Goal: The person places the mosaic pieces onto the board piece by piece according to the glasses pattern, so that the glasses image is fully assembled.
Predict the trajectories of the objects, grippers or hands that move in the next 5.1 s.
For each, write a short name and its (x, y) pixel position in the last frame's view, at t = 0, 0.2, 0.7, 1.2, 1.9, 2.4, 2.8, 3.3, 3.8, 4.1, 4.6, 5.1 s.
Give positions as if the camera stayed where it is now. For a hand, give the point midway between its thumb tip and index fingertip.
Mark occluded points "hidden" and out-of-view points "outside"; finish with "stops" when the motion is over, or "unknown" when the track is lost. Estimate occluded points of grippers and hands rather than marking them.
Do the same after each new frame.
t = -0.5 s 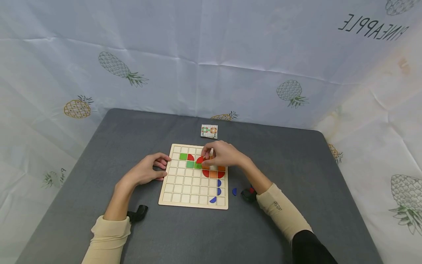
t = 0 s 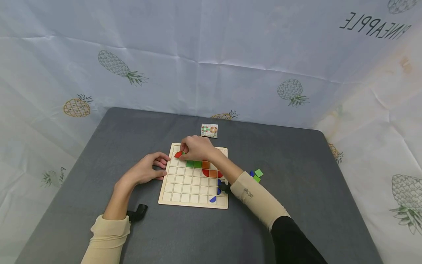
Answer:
light green square mosaic piece: (258, 173) (258, 173) (258, 173) (258, 173) (259, 173) (259, 174) (260, 172) (260, 174) (259, 173) (258, 169) (241, 164) (212, 159)
right hand: (180, 157) (177, 157) (176, 155) (188, 155) (235, 166) (259, 175) (260, 176) (262, 177) (262, 176) (261, 173) (241, 167) (210, 163)

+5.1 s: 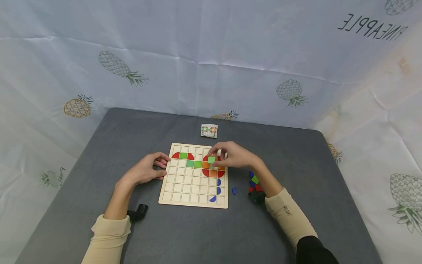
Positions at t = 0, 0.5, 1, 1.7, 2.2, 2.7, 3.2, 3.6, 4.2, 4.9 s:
light green square mosaic piece: (212, 159) (188, 160) (197, 154) (197, 155) (186, 155) (175, 160) stops
right hand: (210, 162) (185, 163) (191, 158) (196, 158) (184, 156) (173, 161) (173, 164) (173, 164) (200, 157) (246, 177)

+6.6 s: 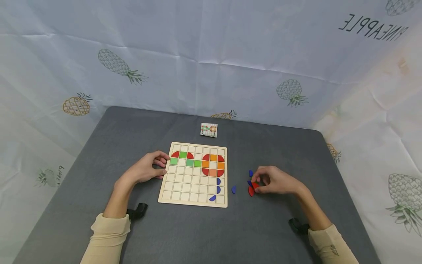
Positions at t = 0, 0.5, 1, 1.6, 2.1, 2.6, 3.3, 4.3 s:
red quarter-circle mosaic piece: (255, 186) (233, 173) (205, 164) (175, 166) (172, 168) stops
right hand: (255, 190) (232, 177) (203, 167) (174, 165) (168, 166) (168, 171) (182, 171) (242, 177)

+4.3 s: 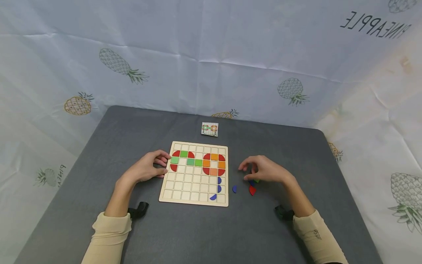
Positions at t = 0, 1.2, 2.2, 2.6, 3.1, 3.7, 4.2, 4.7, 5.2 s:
green square mosaic piece: (257, 180) (257, 177) (218, 167) (194, 165) (182, 168) stops
right hand: (242, 176) (258, 181) (217, 171) (193, 169) (179, 171) (180, 173) (206, 170) (240, 183) (252, 193)

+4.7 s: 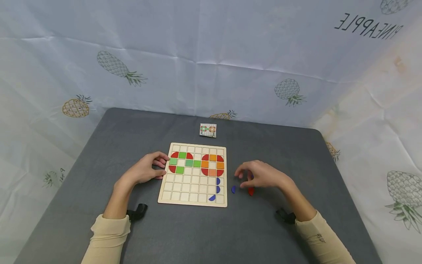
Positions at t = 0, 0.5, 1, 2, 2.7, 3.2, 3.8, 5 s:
red quarter-circle mosaic piece: (251, 191) (251, 191) (251, 190) (249, 188) (217, 173) (197, 167) (188, 169) (188, 170)
right hand: (238, 184) (251, 193) (251, 194) (248, 193) (216, 178) (195, 171) (186, 172) (212, 170)

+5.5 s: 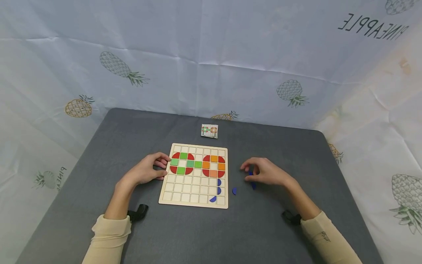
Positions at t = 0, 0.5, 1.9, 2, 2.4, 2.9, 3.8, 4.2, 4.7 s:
blue semicircle mosaic piece: (251, 173) (251, 175) (225, 164) (220, 163) (202, 161) (188, 162) (174, 170) (171, 176) (173, 178)
right hand: (243, 176) (251, 178) (224, 168) (219, 166) (201, 164) (187, 165) (172, 175) (169, 181) (170, 183)

